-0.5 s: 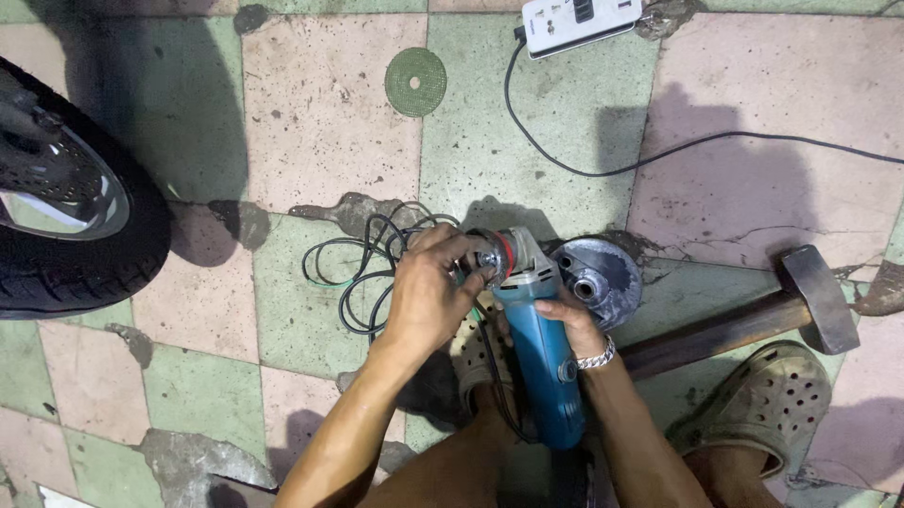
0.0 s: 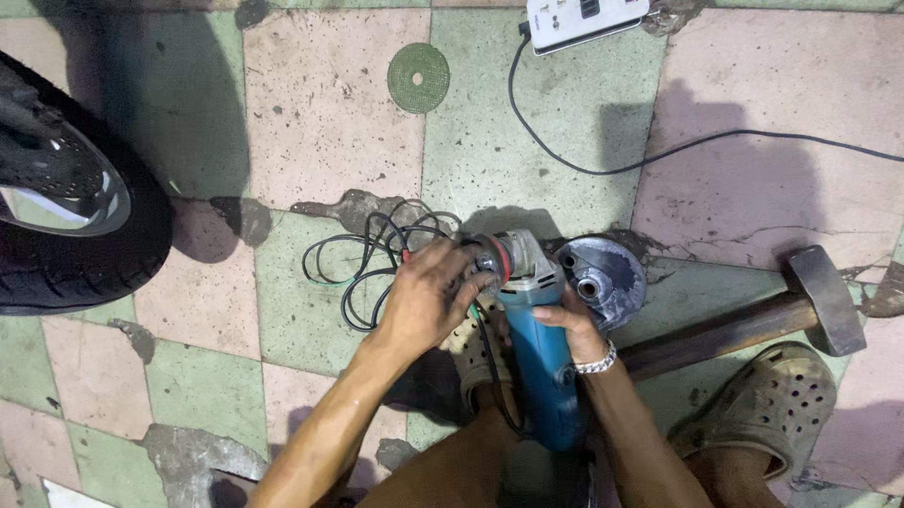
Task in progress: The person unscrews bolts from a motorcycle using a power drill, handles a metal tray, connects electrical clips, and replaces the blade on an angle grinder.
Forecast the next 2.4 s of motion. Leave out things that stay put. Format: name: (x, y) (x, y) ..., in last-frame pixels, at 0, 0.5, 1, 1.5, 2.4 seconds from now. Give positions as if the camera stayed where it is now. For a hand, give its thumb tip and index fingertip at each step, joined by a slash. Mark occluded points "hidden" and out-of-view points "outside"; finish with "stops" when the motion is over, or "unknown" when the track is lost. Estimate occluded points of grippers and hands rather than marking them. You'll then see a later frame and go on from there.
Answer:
blue angle grinder: (534, 327) (525, 330) (522, 342) (826, 287) (781, 354)
left hand: (480, 281)/(471, 252) (475, 292)/(447, 235) (467, 310)/(451, 234) outside/(703, 338) (677, 490)/(697, 363)
right hand: (536, 316)/(516, 277) (520, 314)/(514, 269) (513, 317)/(502, 286) (809, 251)/(781, 222) (814, 320)/(764, 282)

